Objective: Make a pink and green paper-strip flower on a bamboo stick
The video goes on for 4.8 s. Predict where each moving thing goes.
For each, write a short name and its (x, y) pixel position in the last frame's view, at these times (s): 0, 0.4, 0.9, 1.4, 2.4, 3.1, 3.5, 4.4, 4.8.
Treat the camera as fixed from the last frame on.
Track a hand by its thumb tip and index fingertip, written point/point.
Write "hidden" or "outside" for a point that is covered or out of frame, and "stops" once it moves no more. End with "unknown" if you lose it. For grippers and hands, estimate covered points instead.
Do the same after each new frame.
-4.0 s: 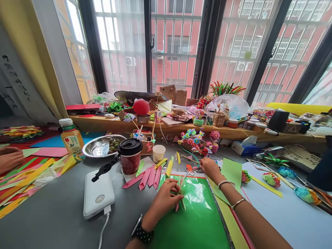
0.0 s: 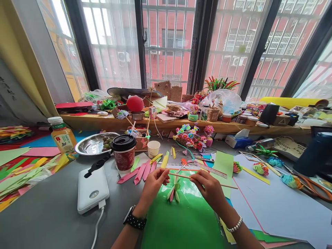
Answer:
left hand: (170, 170)/(169, 175) (170, 172)/(167, 184) (169, 169)/(168, 183) (170, 175)/(172, 175) (171, 173)/(171, 174) (171, 176)/(173, 176) (171, 179)/(174, 180) (175, 185)/(175, 187) (173, 190)/(171, 199)
right hand: (192, 179)/(189, 179) (192, 180)/(189, 179) (191, 180)/(189, 181) (194, 178)/(191, 179) (192, 179)/(190, 180) (195, 178)/(192, 178) (195, 180)/(192, 180) (197, 182)/(195, 184) (196, 185)/(194, 188)

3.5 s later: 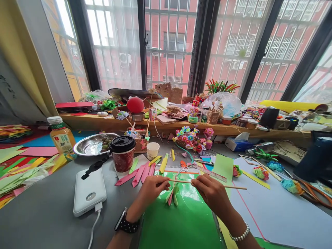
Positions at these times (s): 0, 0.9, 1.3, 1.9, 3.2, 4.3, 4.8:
thin bamboo stick: (206, 185) (205, 185) (204, 187) (205, 188) (203, 186) (196, 188) (198, 188)
left hand: (170, 181)/(173, 182) (173, 188)/(174, 190) (171, 193)/(170, 203) (172, 196)/(169, 204) (172, 175)/(166, 192) (167, 172)/(163, 190) (167, 172)/(164, 190)
right hand: (194, 183)/(191, 184) (197, 185)/(194, 187) (195, 188)/(193, 191) (192, 190)/(197, 193) (191, 185)/(192, 188) (186, 185)/(186, 190) (188, 185)/(187, 188)

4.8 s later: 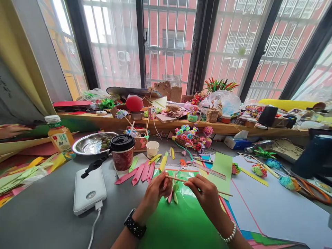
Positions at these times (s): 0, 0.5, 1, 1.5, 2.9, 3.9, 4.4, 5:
thin bamboo stick: (198, 185) (195, 188) (186, 186) (173, 175) (142, 158) (141, 152) (140, 151) (143, 151)
left hand: (167, 171)/(164, 188) (165, 169)/(161, 187) (176, 173)/(179, 176) (182, 171)/(189, 166) (186, 158)/(188, 156) (184, 161)/(186, 158) (183, 162)/(185, 164) (183, 158)/(185, 158)
right hand: (187, 183)/(186, 186) (185, 183)/(184, 188) (182, 184)/(183, 192) (199, 169)/(194, 157) (201, 158)/(192, 156) (196, 162)/(186, 158) (193, 164)/(190, 172) (191, 160)/(191, 168)

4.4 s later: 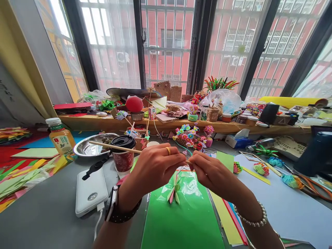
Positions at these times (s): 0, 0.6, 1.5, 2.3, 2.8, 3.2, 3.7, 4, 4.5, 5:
thin bamboo stick: (140, 152) (143, 151) (154, 152) (160, 155) (157, 155) (147, 153) (141, 151) (147, 156) (152, 161) (158, 160)
left hand: (184, 162)/(185, 164) (184, 158)/(186, 158) (187, 160)/(190, 159) (189, 157)/(194, 159) (189, 161)/(188, 163) (185, 162)/(184, 163) (178, 158)/(176, 162) (177, 159)/(177, 164) (179, 159)/(174, 169) (187, 149)/(187, 157)
right hand: (194, 164)/(190, 172) (192, 160)/(192, 168) (196, 161)/(198, 170) (198, 149)/(195, 168) (198, 162)/(194, 174) (191, 165)/(189, 176) (183, 161)/(185, 169) (182, 161)/(184, 169) (182, 158)/(185, 173) (192, 145)/(191, 158)

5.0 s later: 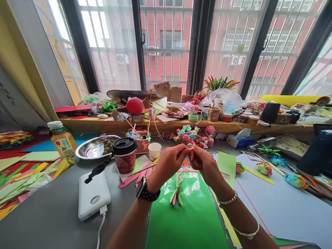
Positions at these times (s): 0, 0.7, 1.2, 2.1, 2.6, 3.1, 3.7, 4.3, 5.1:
thin bamboo stick: (160, 162) (157, 157) (164, 157) (155, 168) (150, 170) (142, 172) (153, 166) (165, 160) (191, 167)
left hand: (189, 151)/(190, 159) (188, 161)/(187, 165) (191, 157)/(191, 158) (191, 155)/(189, 163) (188, 155)/(187, 162) (185, 154)/(183, 158) (191, 163)/(186, 171) (186, 154)/(169, 167) (165, 153)/(173, 159)
right hand: (194, 146)/(194, 160) (192, 162)/(193, 172) (195, 156)/(198, 165) (197, 158)/(189, 155) (198, 156)/(189, 154) (194, 154)/(188, 153) (207, 145)/(203, 143) (205, 144)/(206, 155) (193, 168)/(188, 174)

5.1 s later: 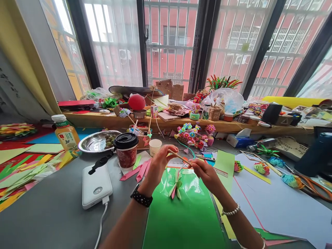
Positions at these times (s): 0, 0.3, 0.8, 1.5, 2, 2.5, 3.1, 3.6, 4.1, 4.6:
thin bamboo stick: (191, 163) (194, 180) (193, 184) (193, 183) (193, 186) (194, 183) (188, 183) (188, 184) (189, 183) (197, 180)
pink and green paper-strip bundle: (176, 185) (176, 185) (176, 185) (176, 185) (177, 186) (180, 183) (176, 183) (175, 185) (177, 183) (181, 178)
left hand: (166, 148)/(174, 155) (170, 165)/(172, 164) (178, 182)/(180, 183) (178, 181)/(179, 181) (180, 183)/(181, 184) (171, 166)/(172, 159) (178, 176)/(180, 175) (178, 178)/(179, 178) (179, 178)/(179, 176) (177, 177)/(180, 173)
right hand: (192, 164)/(187, 170) (184, 180)/(184, 179) (182, 181)/(180, 183) (181, 181)/(180, 183) (180, 181)/(182, 185) (182, 179)/(183, 183) (182, 183)/(180, 185) (181, 184)/(181, 186) (181, 181)/(181, 185) (185, 178)/(183, 179)

